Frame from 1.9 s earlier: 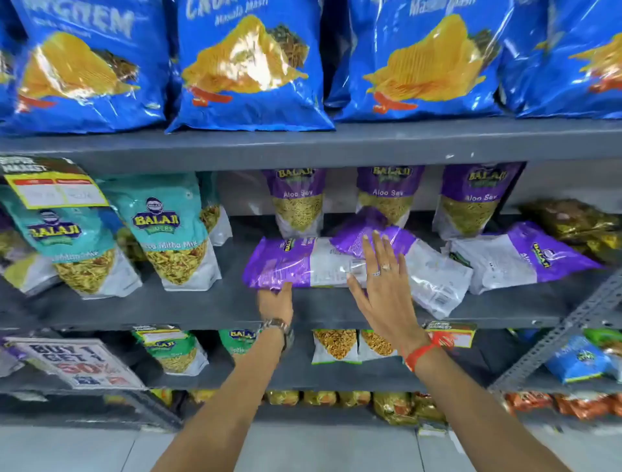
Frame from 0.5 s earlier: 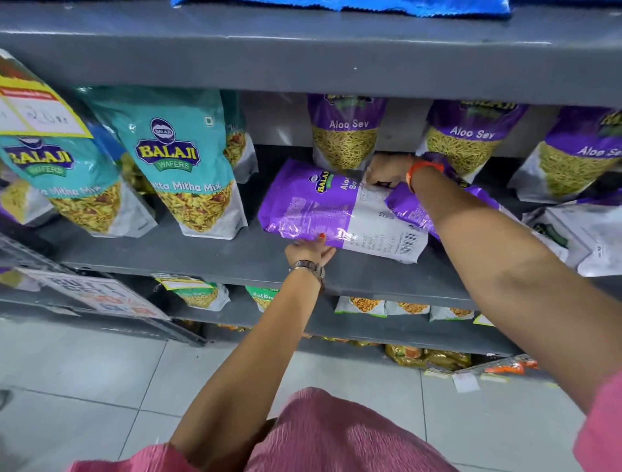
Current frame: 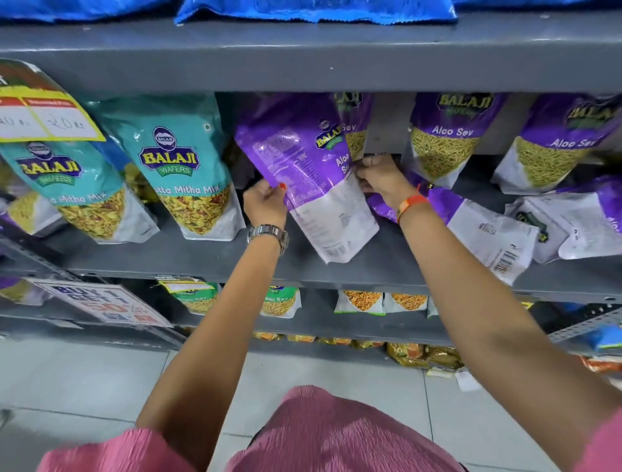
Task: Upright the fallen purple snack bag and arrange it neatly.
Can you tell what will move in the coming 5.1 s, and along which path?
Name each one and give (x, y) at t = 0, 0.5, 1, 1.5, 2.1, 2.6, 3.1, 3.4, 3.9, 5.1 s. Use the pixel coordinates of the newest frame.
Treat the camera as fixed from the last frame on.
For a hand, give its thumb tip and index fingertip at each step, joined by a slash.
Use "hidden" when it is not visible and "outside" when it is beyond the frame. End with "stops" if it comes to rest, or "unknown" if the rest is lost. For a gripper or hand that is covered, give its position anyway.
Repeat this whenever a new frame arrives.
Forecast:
purple Aloo Sev snack bag: (309, 177) (330, 175) (332, 176) (330, 181) (332, 185) (336, 179) (332, 180) (289, 185) (293, 187) (313, 184)
left hand: (282, 189)/(289, 184) (285, 178)/(288, 164) (270, 164)/(296, 172) (295, 214)/(306, 204) (288, 167)/(290, 167) (298, 174)/(303, 181) (287, 190)/(290, 184) (249, 188)/(248, 182) (254, 194)/(257, 188) (271, 193)/(273, 185)
right hand: (357, 178)/(353, 177) (369, 198)/(368, 197) (342, 243)/(365, 221) (343, 210)/(337, 202) (348, 239)/(355, 215) (375, 215)/(370, 205) (378, 201)/(374, 197) (424, 220)/(415, 208) (341, 214)/(341, 212) (366, 209)/(365, 207)

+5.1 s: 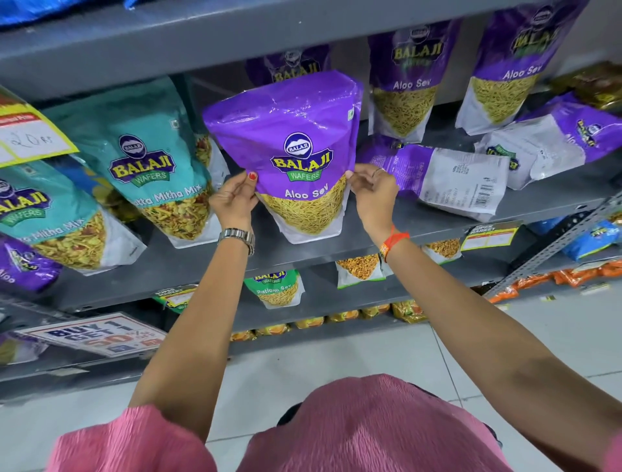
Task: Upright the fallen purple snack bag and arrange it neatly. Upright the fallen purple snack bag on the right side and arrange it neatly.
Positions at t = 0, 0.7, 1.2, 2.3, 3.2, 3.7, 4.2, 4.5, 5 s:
purple Aloo Sev snack bag: (439, 177) (437, 172) (447, 163) (448, 145) (474, 125) (477, 121) (480, 122) (480, 126) (461, 121)
left hand: (255, 179)/(255, 170) (286, 242)/(281, 235) (386, 214)/(389, 207) (394, 175)/(410, 165) (399, 157)/(400, 151) (451, 183)/(448, 166) (418, 87)/(429, 99) (428, 98)/(439, 99) (386, 149)/(384, 141)
right hand: (351, 173)/(349, 172) (391, 200)/(395, 173) (410, 179)/(420, 167) (470, 147)/(468, 146) (497, 166)/(497, 157) (464, 162)/(458, 143) (452, 175)/(473, 152) (478, 164)/(483, 160) (493, 139)/(498, 134)

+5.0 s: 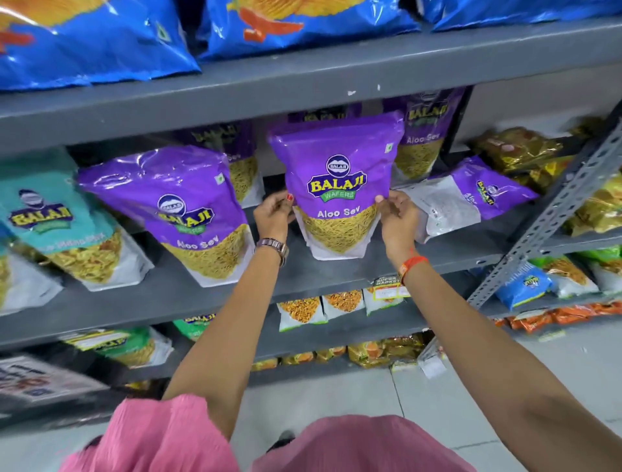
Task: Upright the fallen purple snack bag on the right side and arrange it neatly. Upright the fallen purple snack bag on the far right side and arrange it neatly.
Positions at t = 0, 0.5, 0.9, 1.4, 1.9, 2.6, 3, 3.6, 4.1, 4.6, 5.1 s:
purple Aloo Sev snack bag: (337, 186) (327, 193) (323, 192) stops
purple Aloo Sev snack bag: (463, 199) (463, 199) (463, 199) (463, 199) (458, 195) (452, 198) (440, 175) (442, 176) (433, 172) (437, 170) (457, 170)
left hand: (288, 204)/(289, 196) (279, 214)/(277, 206) (276, 209)/(273, 202) (334, 273)/(336, 258) (467, 218)/(474, 199) (458, 226)/(465, 205) (448, 201)/(440, 179) (407, 191)/(419, 183) (395, 184)/(389, 188) (404, 185)/(407, 187) (471, 203)/(447, 180)
right hand: (380, 200)/(379, 197) (371, 202)/(372, 201) (367, 202)/(365, 198) (413, 207)/(415, 196) (505, 238)/(500, 236) (491, 237)/(483, 233) (471, 211)/(473, 200) (454, 189)/(454, 179) (478, 173)/(482, 172) (479, 177)/(486, 177) (482, 198)/(484, 205)

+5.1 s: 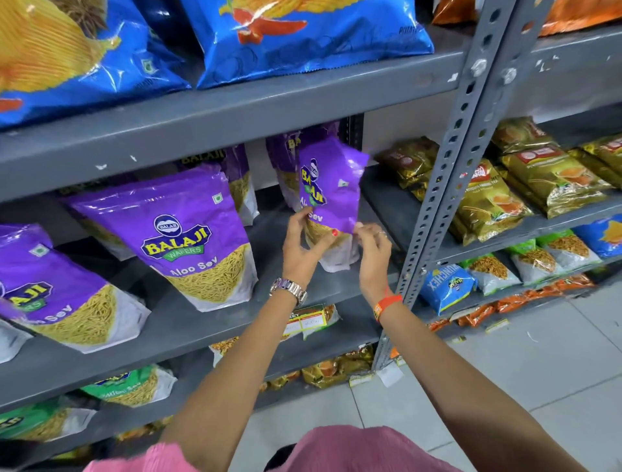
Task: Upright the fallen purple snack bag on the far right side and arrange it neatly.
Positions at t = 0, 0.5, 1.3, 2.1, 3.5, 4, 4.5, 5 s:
purple Aloo Sev snack bag: (178, 239) (178, 239) (178, 239) (178, 239) (184, 252) (176, 253) (169, 254) (169, 254)
left hand: (337, 236)/(317, 212) (333, 230)/(304, 204) (294, 217)/(293, 217) (289, 230)/(282, 226) (157, 283)/(162, 268) (148, 282)/(152, 270) (150, 305)/(149, 290) (10, 337)/(3, 328)
right hand: (355, 226)/(354, 235) (320, 252)/(315, 239) (368, 205)/(371, 204) (369, 209)/(372, 209) (264, 260)/(258, 255) (263, 260)/(255, 253) (263, 280)/(264, 263) (129, 306)/(132, 286)

